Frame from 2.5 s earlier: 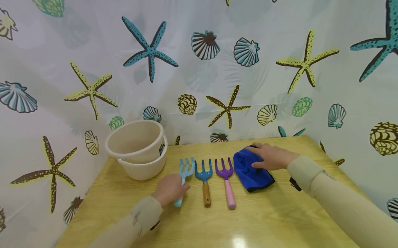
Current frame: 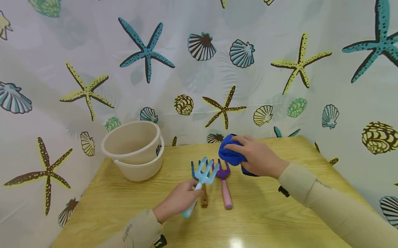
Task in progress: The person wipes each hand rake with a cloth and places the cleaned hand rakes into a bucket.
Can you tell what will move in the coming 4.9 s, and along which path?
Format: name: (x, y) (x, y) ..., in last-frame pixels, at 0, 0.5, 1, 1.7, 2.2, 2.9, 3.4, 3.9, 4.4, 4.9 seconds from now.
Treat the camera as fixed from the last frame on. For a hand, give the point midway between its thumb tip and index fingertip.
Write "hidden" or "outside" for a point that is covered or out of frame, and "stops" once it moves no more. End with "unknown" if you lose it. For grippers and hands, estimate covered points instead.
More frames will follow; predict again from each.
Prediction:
light blue hand rake: (200, 185) (198, 190) (203, 188) (199, 181) (198, 180) (202, 182) (203, 184) (205, 185) (205, 185) (208, 187)
blue cloth: (235, 154) (215, 180) (223, 188) (226, 175) (221, 189) (221, 182) (220, 175) (220, 169) (221, 163) (217, 168)
left hand: (204, 187) (207, 185) (207, 189) (204, 182) (204, 181) (208, 182) (209, 187) (211, 187) (212, 188) (214, 189)
right hand: (233, 152) (209, 180) (212, 181) (214, 161) (208, 170) (210, 167) (213, 165) (214, 161) (216, 153) (210, 167)

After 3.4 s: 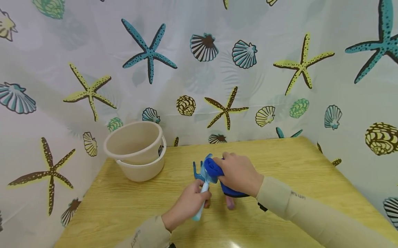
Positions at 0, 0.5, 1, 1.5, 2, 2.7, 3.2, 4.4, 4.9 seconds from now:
light blue hand rake: (206, 185) (207, 185) (207, 185) (210, 187) (208, 184) (209, 185) (205, 195) (206, 184) (202, 182)
blue cloth: (223, 176) (222, 169) (223, 164) (220, 169) (221, 160) (226, 152) (218, 178) (223, 169) (223, 185)
right hand: (216, 166) (216, 161) (219, 154) (212, 168) (213, 159) (219, 152) (212, 171) (218, 165) (213, 173)

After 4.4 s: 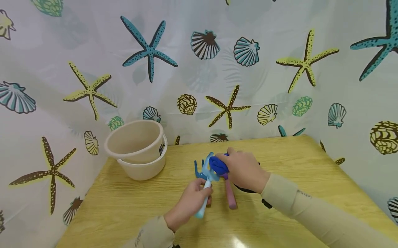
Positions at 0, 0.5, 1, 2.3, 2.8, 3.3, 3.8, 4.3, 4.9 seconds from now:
blue cloth: (225, 169) (225, 185) (225, 180) (222, 184) (222, 163) (221, 177) (219, 166) (222, 184) (218, 169)
right hand: (219, 164) (215, 173) (218, 172) (209, 171) (216, 165) (215, 168) (217, 162) (211, 172) (217, 165)

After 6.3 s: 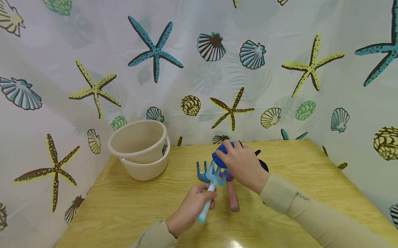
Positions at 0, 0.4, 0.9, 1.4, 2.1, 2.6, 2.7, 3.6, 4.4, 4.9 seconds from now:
blue cloth: (228, 155) (229, 163) (231, 155) (229, 162) (228, 169) (234, 191) (232, 182) (233, 190) (238, 183) (232, 191)
right hand: (222, 155) (220, 163) (222, 158) (222, 162) (227, 167) (224, 178) (225, 174) (222, 177) (230, 173) (223, 179)

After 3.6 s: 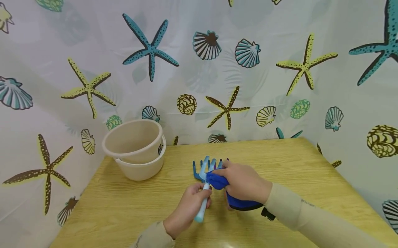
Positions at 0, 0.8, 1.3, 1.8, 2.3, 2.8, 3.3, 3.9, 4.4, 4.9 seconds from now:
light blue hand rake: (206, 186) (208, 185) (207, 185) (209, 188) (211, 188) (209, 189) (208, 185) (212, 188) (215, 187) (211, 190)
blue cloth: (229, 189) (234, 182) (229, 190) (225, 181) (221, 172) (224, 186) (231, 179) (227, 186) (223, 170) (226, 189)
left hand: (213, 187) (215, 185) (214, 186) (216, 190) (219, 187) (216, 191) (215, 185) (219, 188) stops
right hand: (219, 176) (226, 172) (219, 178) (220, 175) (218, 166) (217, 179) (224, 171) (218, 176) (220, 164) (216, 175)

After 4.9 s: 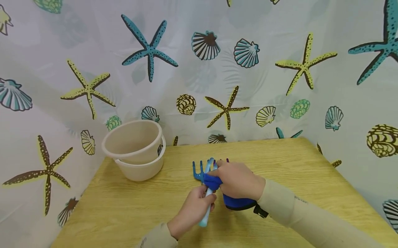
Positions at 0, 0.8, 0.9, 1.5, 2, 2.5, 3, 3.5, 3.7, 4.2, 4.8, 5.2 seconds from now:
light blue hand rake: (210, 191) (210, 189) (208, 189) (205, 187) (204, 184) (202, 182) (203, 184) (205, 187) (206, 187) (207, 188) (208, 190) (206, 192)
blue cloth: (225, 189) (222, 165) (220, 164) (224, 189) (224, 170) (231, 188) (224, 173) (227, 166) (225, 167) (225, 168) (232, 162) (226, 175)
left hand: (218, 190) (218, 189) (216, 190) (213, 188) (212, 183) (210, 181) (211, 183) (213, 187) (214, 187) (215, 188) (215, 191) (215, 188)
right hand: (215, 175) (218, 159) (218, 162) (215, 177) (220, 166) (218, 171) (220, 171) (221, 163) (218, 167) (218, 169) (223, 153) (217, 155)

